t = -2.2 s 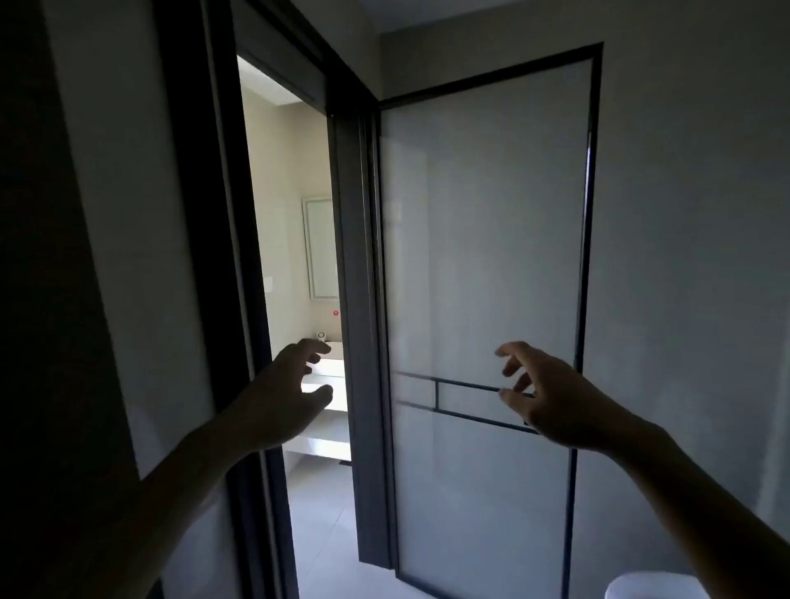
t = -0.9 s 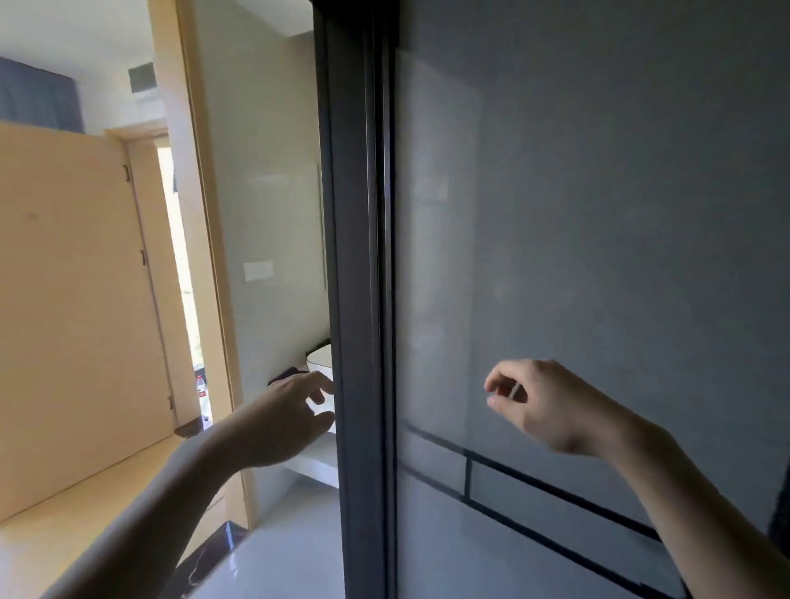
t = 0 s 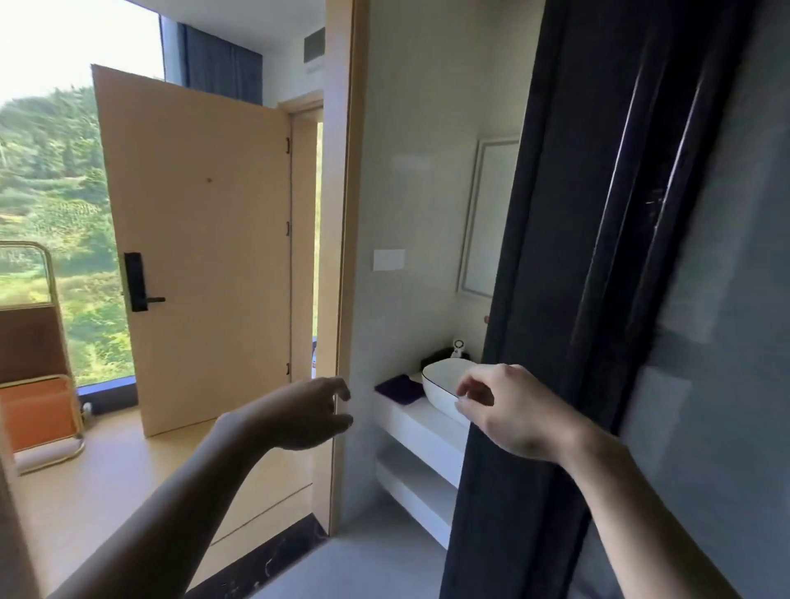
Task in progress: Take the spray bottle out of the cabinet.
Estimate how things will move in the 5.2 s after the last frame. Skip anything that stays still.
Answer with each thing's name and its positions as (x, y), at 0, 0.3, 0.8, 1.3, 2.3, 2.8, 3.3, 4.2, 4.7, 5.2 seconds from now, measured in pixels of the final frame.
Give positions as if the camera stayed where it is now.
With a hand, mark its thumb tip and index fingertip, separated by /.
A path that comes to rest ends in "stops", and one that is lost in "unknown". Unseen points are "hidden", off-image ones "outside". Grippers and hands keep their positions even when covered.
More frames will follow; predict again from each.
left hand: (350, 417)/(353, 395) (291, 392)/(294, 375) (294, 321)/(294, 312) (326, 324)/(329, 319) (408, 368)/(413, 368) (424, 417)/(430, 420) (411, 465)/(418, 472) (452, 522)/(464, 505) unknown
right hand: (457, 394)/(459, 400) (383, 363)/(378, 350) (364, 314)/(359, 315) (399, 334)/(393, 333) (464, 410)/(460, 405) (454, 462)/(452, 464) (454, 500)/(458, 502) (469, 544)/(475, 545) (487, 529)/(491, 526) (465, 522)/(472, 524)

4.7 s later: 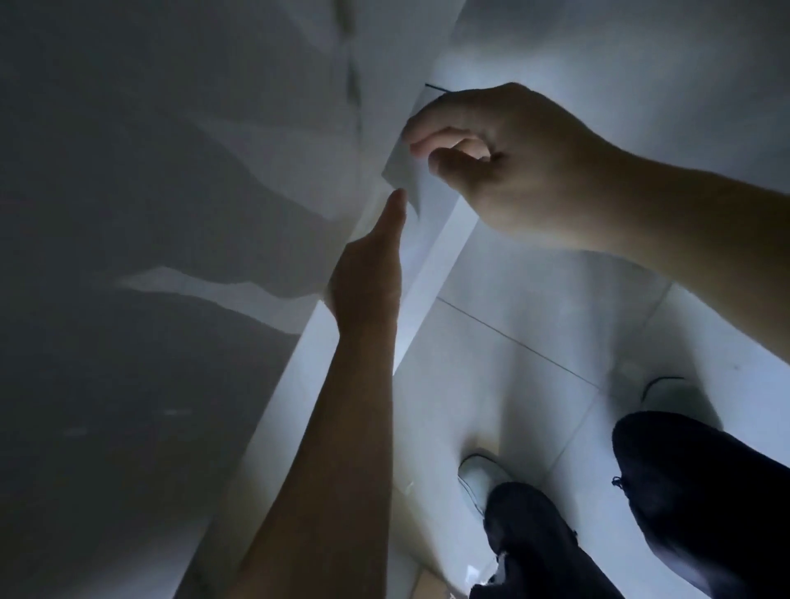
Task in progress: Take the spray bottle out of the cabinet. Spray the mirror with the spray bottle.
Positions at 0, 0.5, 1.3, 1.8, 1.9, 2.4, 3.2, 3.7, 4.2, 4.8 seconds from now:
white spray bottle with green trigger: (404, 262) (427, 291) hidden hidden hidden hidden hidden hidden hidden hidden
right hand: (438, 148)/(410, 139) (460, 247)/(440, 217) unknown

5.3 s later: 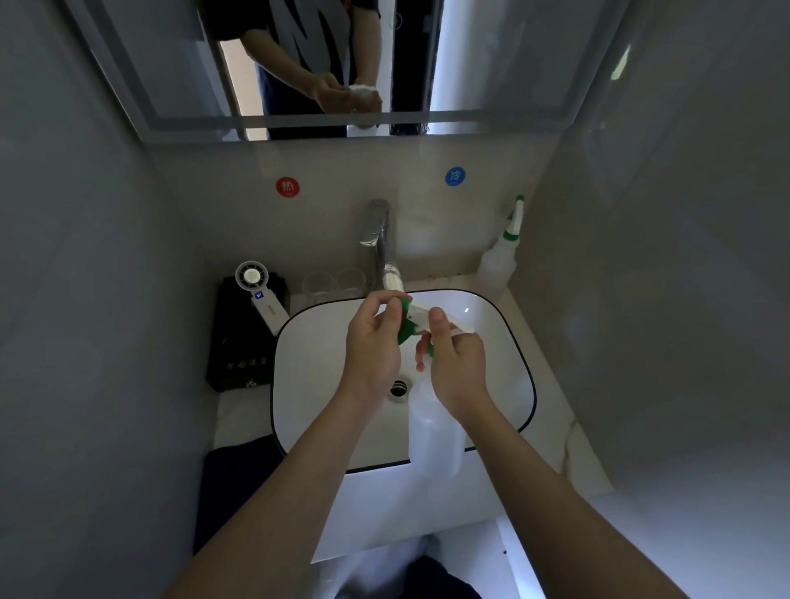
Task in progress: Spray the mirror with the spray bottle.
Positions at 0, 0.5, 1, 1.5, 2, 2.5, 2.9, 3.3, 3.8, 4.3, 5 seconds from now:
white spray bottle with green trigger: (432, 398) (403, 414) (404, 412) (430, 414) (426, 411) (436, 299) (463, 146) (452, 225) (485, 253) (580, 249) (651, 180)
left hand: (391, 301)/(408, 300) (372, 296)/(391, 317) (388, 287)/(399, 315) (464, 356)/(438, 324) (461, 358)/(439, 325) (421, 294)/(414, 254) (479, 246)/(423, 182) (487, 299)/(426, 239) (516, 325)/(458, 262) (598, 328)/(549, 266) (664, 266)/(597, 207)
right hand: (438, 308)/(413, 342) (392, 323)/(391, 338) (383, 354)/(381, 303) (421, 326)/(415, 335) (415, 322)/(410, 333) (439, 209)/(436, 208) outside/(465, 13) (438, 92)/(444, 131) (492, 139)/(485, 167) (618, 123)/(597, 158) (709, 29)/(687, 82)

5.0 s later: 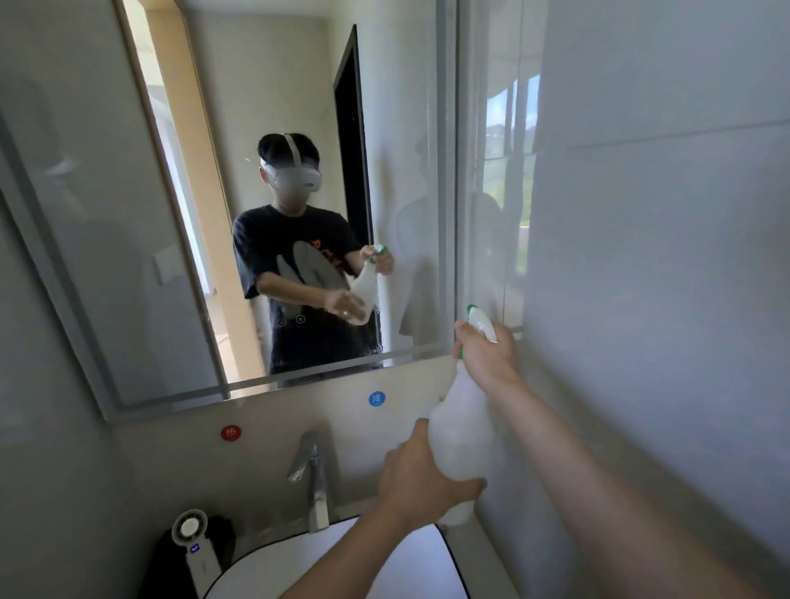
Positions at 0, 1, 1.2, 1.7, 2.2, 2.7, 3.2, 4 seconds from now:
white spray bottle with green trigger: (463, 414) (464, 295) (466, 280) (462, 208) (465, 185) (462, 128) (462, 88) (394, 85)
left hand: (486, 484)/(441, 434) (484, 361)/(437, 324) (489, 345)/(440, 310) (486, 274)/(436, 241) (487, 253)/(434, 222) (479, 205)/(425, 167) (483, 165)/(428, 130) (426, 150)/(370, 118)
right hand: (461, 324)/(464, 349) (467, 203)/(465, 221) (465, 187)/(463, 209) (449, 103)/(448, 120) (456, 67)/(452, 89) outside/(468, 2) outside outside

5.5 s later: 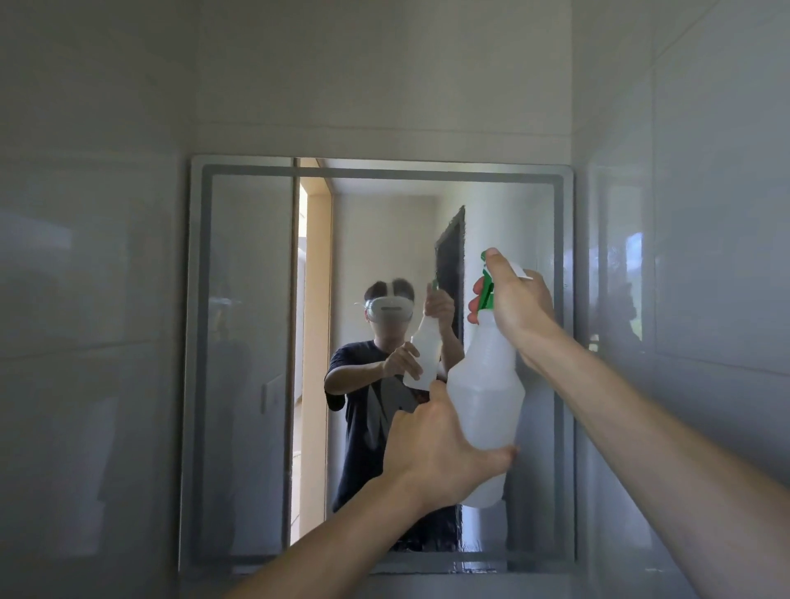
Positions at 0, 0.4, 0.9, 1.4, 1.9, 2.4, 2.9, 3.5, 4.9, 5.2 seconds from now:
white spray bottle with green trigger: (486, 378) (468, 412) (434, 452) (419, 530) outside outside outside outside outside outside
left hand: (519, 449)/(458, 400) (503, 492)/(443, 428) (469, 546)/(413, 470) outside/(397, 545) outside outside outside outside outside outside
right hand: (488, 249)/(475, 292) (476, 281)/(457, 324) (444, 305)/(426, 347) (423, 366)/(419, 417) (413, 413)/(403, 465) (416, 460)/(400, 506) (380, 519)/(374, 547) (330, 598)/outside (212, 595)/outside (224, 519)/(203, 572)

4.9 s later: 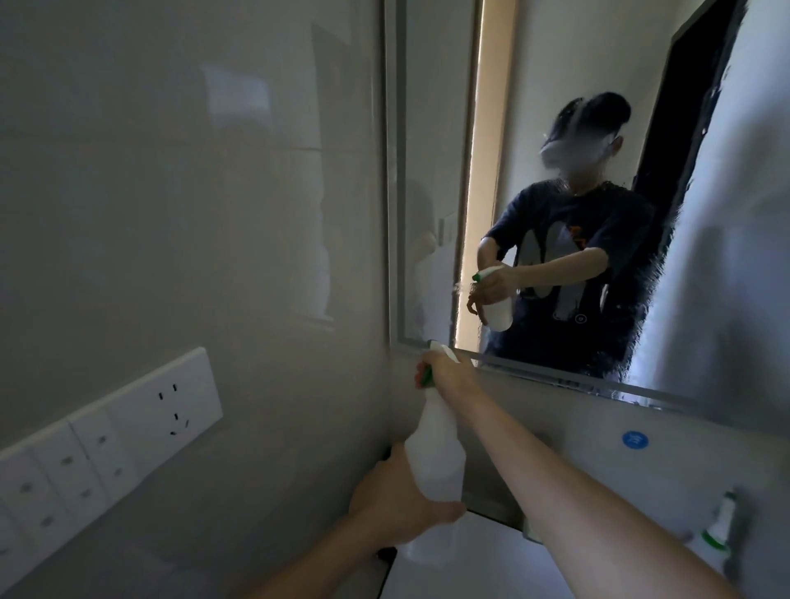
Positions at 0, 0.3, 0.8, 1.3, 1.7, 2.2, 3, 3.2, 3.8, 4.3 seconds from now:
white spray bottle with green trigger: (434, 452) (437, 417) (485, 406) (526, 394) (487, 363) (432, 328) (496, 293) (518, 286) (539, 208) (480, 203)
left hand: (474, 509)/(424, 445) (474, 478)/(429, 413) (522, 480)/(468, 403) (565, 467)/(512, 390) (521, 434)/(478, 363) (465, 393)/(413, 331) (531, 361)/(474, 297) (554, 352)/(497, 285) (568, 284)/(517, 218) (517, 265)/(471, 197)
right hand: (427, 356)/(421, 372) (438, 302)/(424, 336) (492, 282)/(480, 317) (528, 263)/(516, 295) (481, 244)/(478, 272) (434, 209)/(420, 243) (509, 156)/(500, 191) (519, 147)/(512, 177) (551, 46)/(542, 87) (474, 65)/(470, 75)

